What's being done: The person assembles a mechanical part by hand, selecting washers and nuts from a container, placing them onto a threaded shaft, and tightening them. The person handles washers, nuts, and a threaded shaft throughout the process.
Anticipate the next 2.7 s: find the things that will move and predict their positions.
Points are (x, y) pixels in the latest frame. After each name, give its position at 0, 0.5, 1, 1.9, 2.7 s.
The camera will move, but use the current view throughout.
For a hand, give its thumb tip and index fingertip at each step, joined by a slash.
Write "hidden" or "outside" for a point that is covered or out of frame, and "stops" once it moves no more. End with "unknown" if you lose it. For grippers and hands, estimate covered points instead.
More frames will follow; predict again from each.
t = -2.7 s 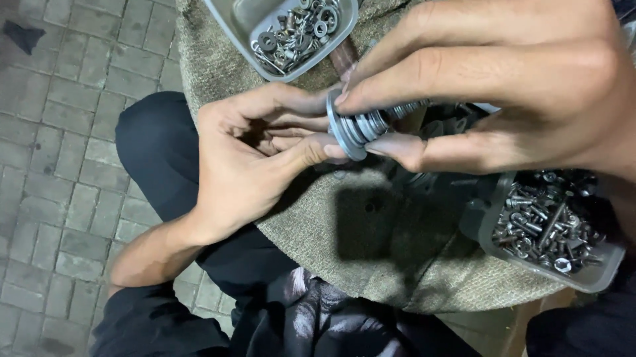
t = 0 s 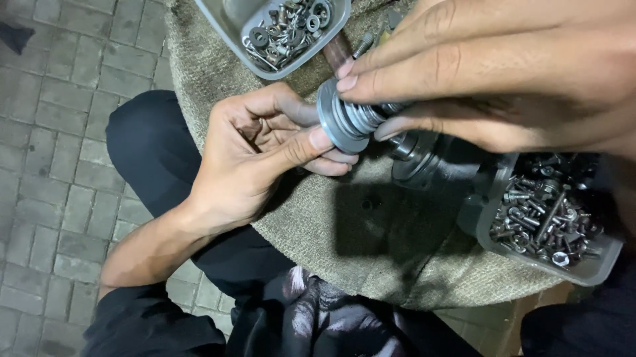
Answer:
threaded shaft with stacked washers and nut: (360, 111) (364, 115) (367, 93) (353, 83) (361, 103)
left hand: (327, 138)/(327, 127) (330, 143)/(327, 131) (321, 135)/(320, 125) (304, 129)/(305, 119) (317, 136)/(308, 128)

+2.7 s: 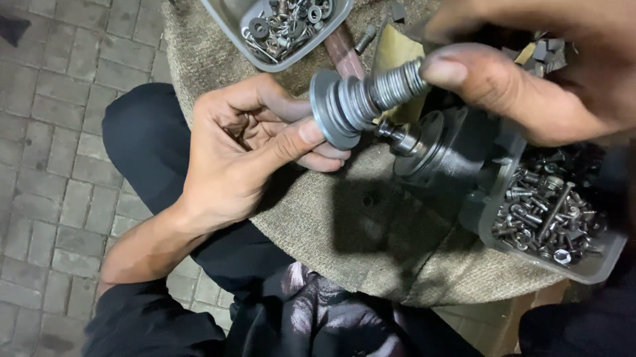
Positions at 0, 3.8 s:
threaded shaft with stacked washers and nut: (366, 97) (388, 143)
left hand: (321, 132)/(311, 123) (355, 175)/(360, 166)

